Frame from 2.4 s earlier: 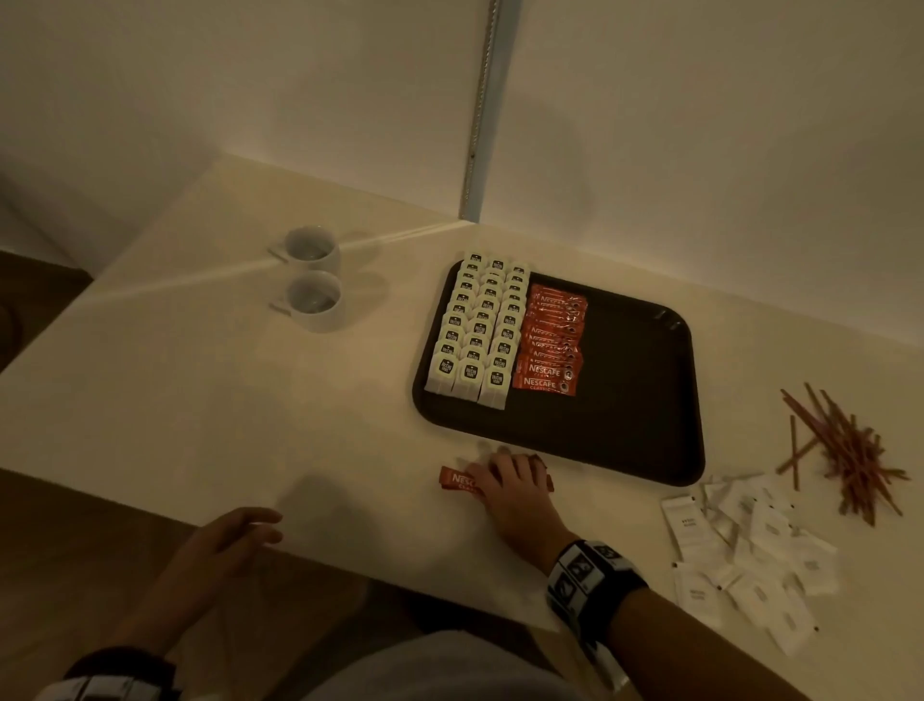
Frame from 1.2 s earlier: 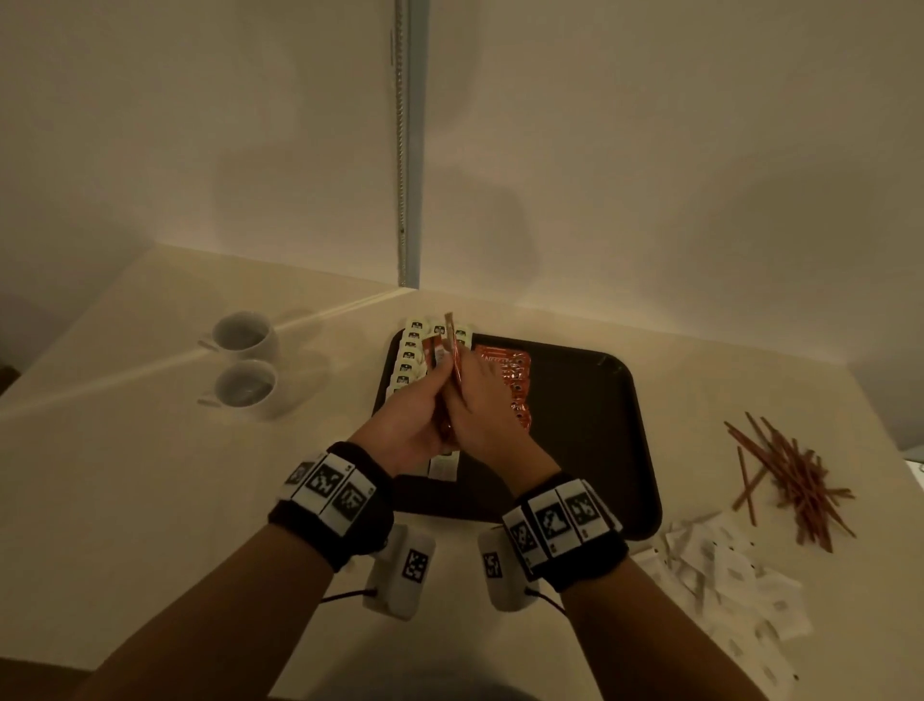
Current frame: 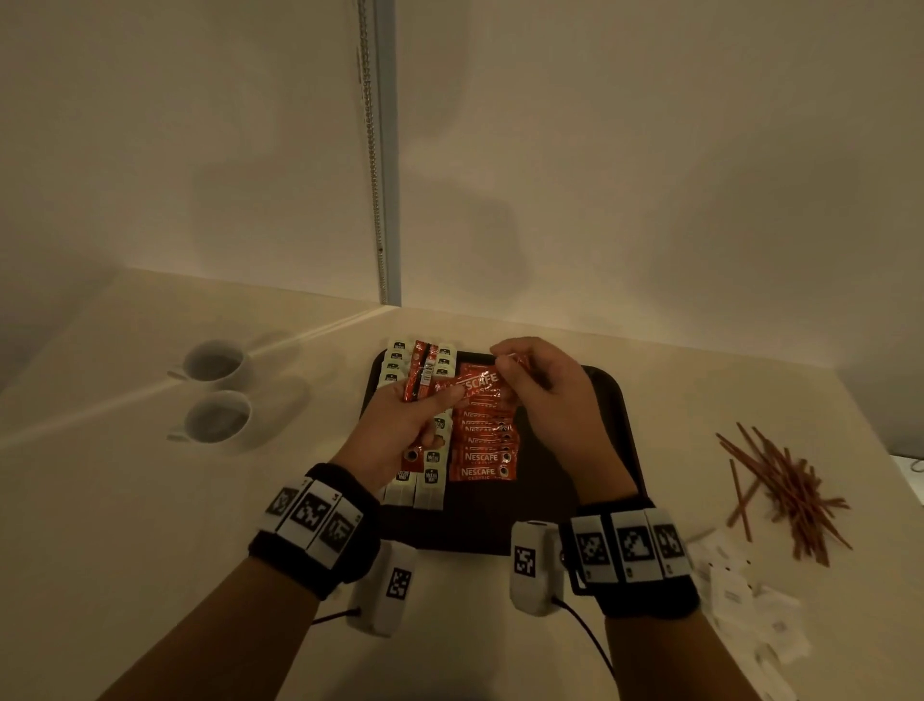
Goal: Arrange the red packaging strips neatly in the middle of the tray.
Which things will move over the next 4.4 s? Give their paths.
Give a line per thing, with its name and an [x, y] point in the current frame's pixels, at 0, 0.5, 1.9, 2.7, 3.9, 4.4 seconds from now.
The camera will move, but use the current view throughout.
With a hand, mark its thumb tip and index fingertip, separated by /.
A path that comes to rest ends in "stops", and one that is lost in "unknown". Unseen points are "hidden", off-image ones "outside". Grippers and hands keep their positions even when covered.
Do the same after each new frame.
bunch of red Nescafe sachets: [419, 384] [413, 366] [388, 409] [355, 394] [401, 386] [388, 383]
red Nescafe sachet: [476, 382] [472, 389] [477, 473] stops
red Nescafe sachet: hidden hidden hidden [432, 414] [460, 393] [477, 421]
left hand: [458, 389]/[457, 386] [444, 374]/[443, 380] [393, 404]/[405, 399] [372, 386]/[374, 383] [437, 383]/[447, 395] [422, 387]/[423, 398]
right hand: [503, 359]/[495, 354] [501, 388]/[498, 380] [502, 476]/[509, 467] [461, 425]/[459, 410] [486, 377]/[482, 369] [509, 422]/[507, 416]

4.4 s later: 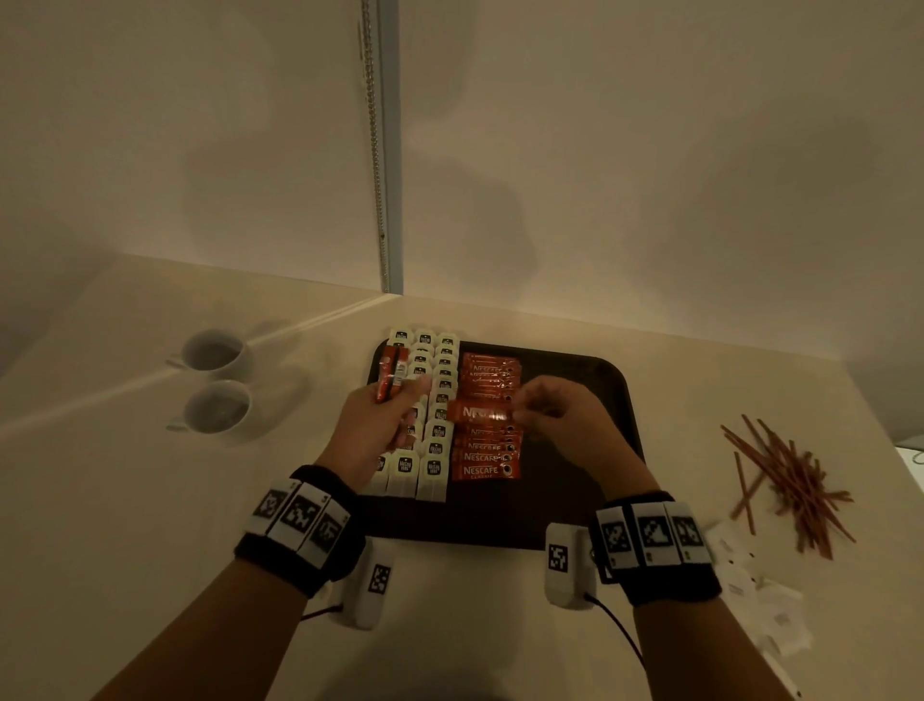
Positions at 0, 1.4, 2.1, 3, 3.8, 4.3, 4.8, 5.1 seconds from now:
bunch of red Nescafe sachets: [391, 374] [423, 401] [426, 382] [421, 387] [399, 363] [411, 362] [353, 400] [361, 405]
red Nescafe sachet: [482, 413] [485, 477] [485, 477] [485, 477] [485, 477] [485, 477] [485, 477] hidden
red Nescafe sachet: hidden hidden [458, 402] [477, 395] [452, 376] [458, 385] [483, 495] [481, 483]
left hand: [426, 379]/[427, 390] [442, 421]/[441, 405] [451, 405]/[451, 394] [465, 413]/[463, 405] [439, 369]/[451, 368] [427, 356]/[446, 370] [367, 379]/[381, 388] [366, 385]/[373, 397]
right hand: [515, 415]/[513, 409] [483, 406]/[480, 414] [460, 407]/[456, 393] [477, 376]/[474, 358] [479, 365]/[472, 353] [487, 386]/[487, 377] [510, 498]/[513, 489] [502, 486]/[508, 479]

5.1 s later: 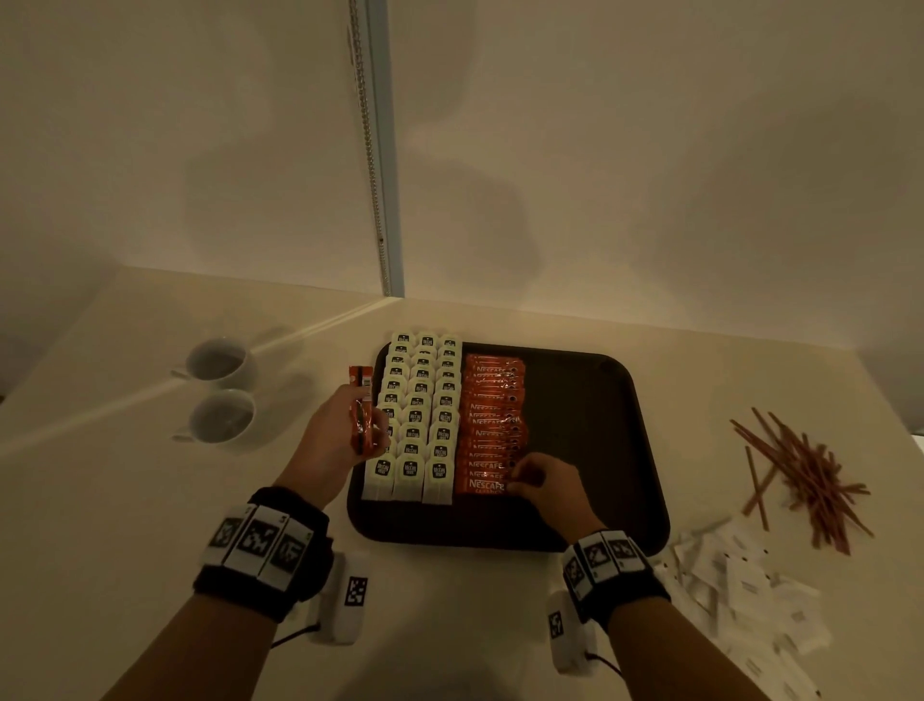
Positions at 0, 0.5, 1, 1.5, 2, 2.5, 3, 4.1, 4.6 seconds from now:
bunch of red Nescafe sachets: [362, 411] [394, 425] hidden hidden hidden hidden hidden hidden hidden
red Nescafe sachet: hidden hidden [448, 411] [446, 411] [463, 386] [457, 392] [475, 409] [485, 498] [492, 503]
left hand: [368, 391]/[374, 403] [403, 411]/[409, 411] [446, 423]/[452, 391] [442, 385]/[438, 384] [437, 384]/[442, 375] [445, 379]/[451, 371] [456, 401]/[455, 375] [466, 515]/[448, 430] [472, 545]/[468, 458]
right hand: [508, 488]/[514, 480] [509, 481]/[518, 472] [470, 409]/[470, 396] [451, 435]/[453, 386] [493, 378]/[483, 374] [487, 389]/[474, 379] [502, 406]/[495, 393] [511, 499]/[521, 491] [538, 441]/[545, 424]

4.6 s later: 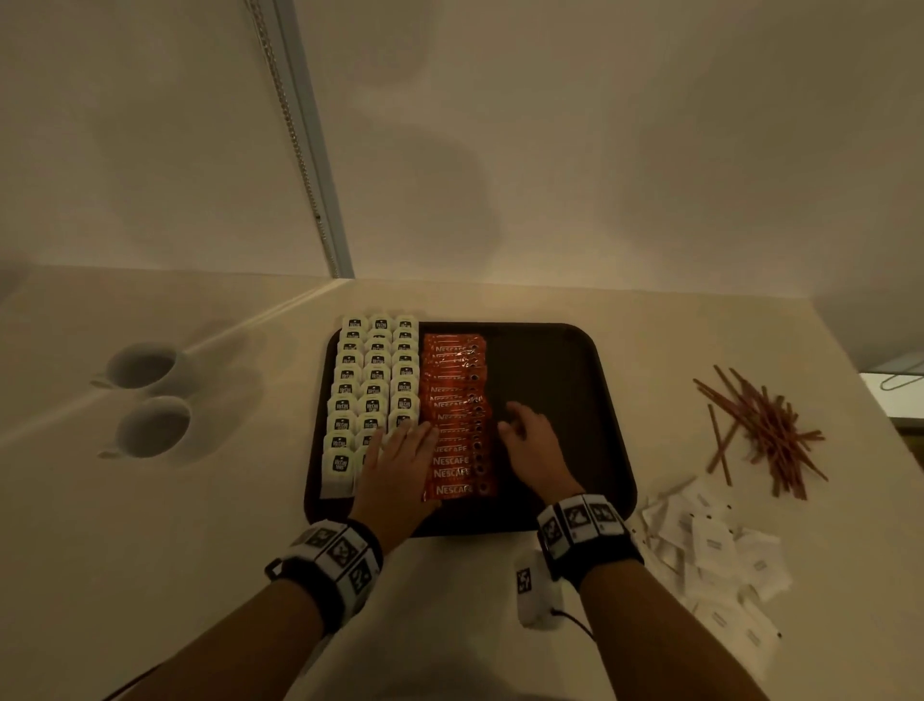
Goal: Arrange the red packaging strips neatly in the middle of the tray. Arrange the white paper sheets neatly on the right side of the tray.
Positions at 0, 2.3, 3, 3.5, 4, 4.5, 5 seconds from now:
pile of white paper packets: [712, 561] [712, 561] [563, 593] [501, 606] [448, 600] stops

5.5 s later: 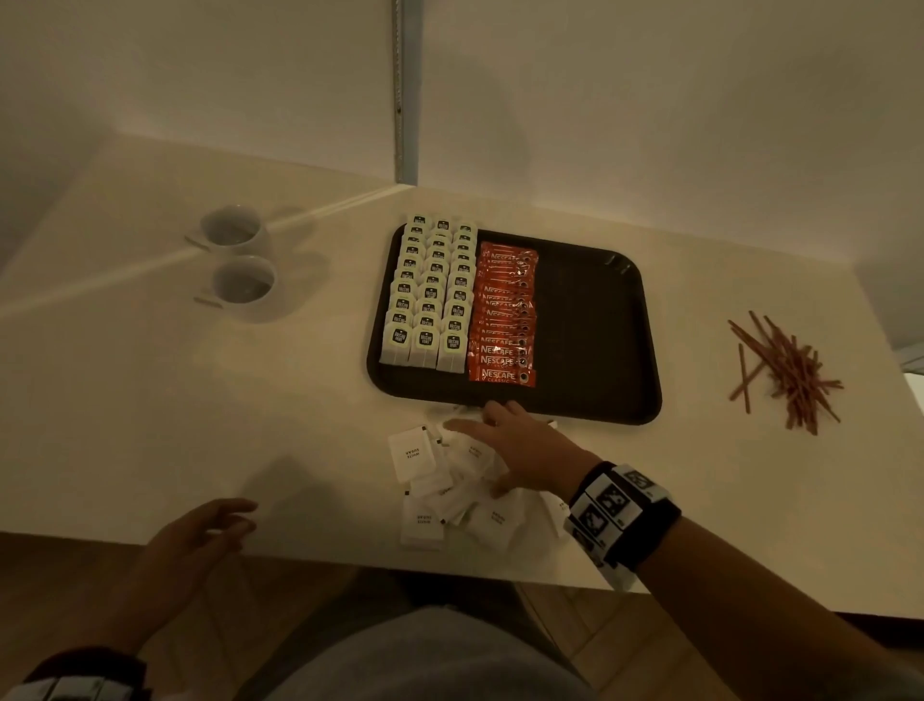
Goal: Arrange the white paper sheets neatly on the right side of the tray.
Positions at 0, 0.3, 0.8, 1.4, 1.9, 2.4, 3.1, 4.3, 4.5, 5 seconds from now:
small stack of white paper packets: hidden hidden [501, 446] [512, 370] [517, 228] [518, 224] [516, 236] [463, 241] [467, 242] [479, 235]
white paper packet: hidden hidden hidden hidden hidden hidden [568, 214] [554, 258] [552, 260] hidden
left hand: [239, 531]/[257, 515] [239, 529]/[254, 512] [239, 525]/[255, 509] [447, 322]/[447, 326] [525, 200]/[559, 204] [512, 194]/[534, 201] [536, 222]/[534, 201] [470, 241]/[473, 211] [470, 244]/[475, 211] [492, 235]/[489, 206]
right hand: [490, 492]/[451, 424] [488, 493]/[471, 432] [490, 489]/[482, 436] [506, 394]/[503, 359] [497, 270]/[511, 191] [506, 240]/[523, 171] [570, 206]/[573, 177] [565, 254]/[579, 251] [563, 257]/[579, 252] [530, 206]/[523, 219]

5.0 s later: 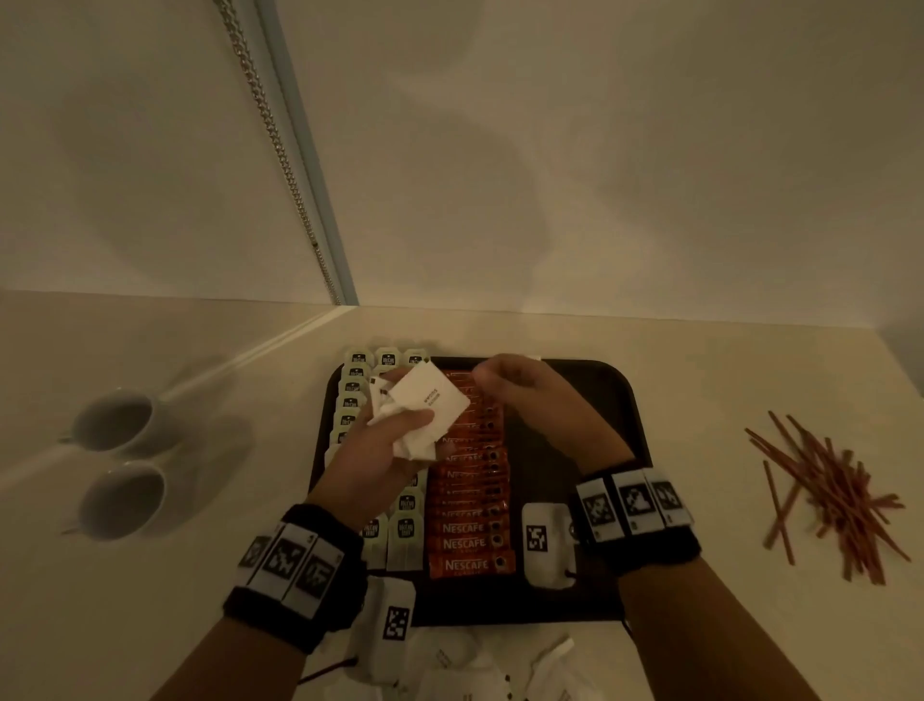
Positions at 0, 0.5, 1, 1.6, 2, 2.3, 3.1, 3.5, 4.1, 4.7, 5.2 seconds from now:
small stack of white paper packets: [413, 413] [439, 421] [446, 434] [406, 409] [417, 416] [422, 411] [421, 422] [407, 408] [418, 422] [398, 417] [401, 407]
white paper packet: [432, 396] [453, 398] [470, 404] [566, 375] stops
white paper packet: hidden hidden hidden hidden hidden hidden [460, 409] [471, 413] [522, 400] [525, 388] [532, 380]
white paper packet: hidden hidden hidden hidden hidden hidden hidden hidden hidden [410, 414] [445, 408]
left hand: [430, 412]/[423, 373] [453, 393]/[461, 380] [469, 404]/[475, 384] [418, 406]/[423, 374] [424, 400]/[432, 377] [427, 405]/[437, 374] [446, 414]/[443, 382] [427, 389]/[429, 367] [420, 414]/[431, 382] [395, 410]/[406, 386] [437, 404]/[429, 380]
right hand: [474, 371]/[470, 381] [477, 386]/[484, 367] [485, 388]/[483, 367] [581, 384]/[581, 377] [578, 381]/[580, 376] [578, 376]/[586, 372] [480, 381]/[468, 375] [483, 394]/[474, 390] [541, 410]/[538, 403] [543, 393]/[548, 386] [448, 392]/[445, 383]

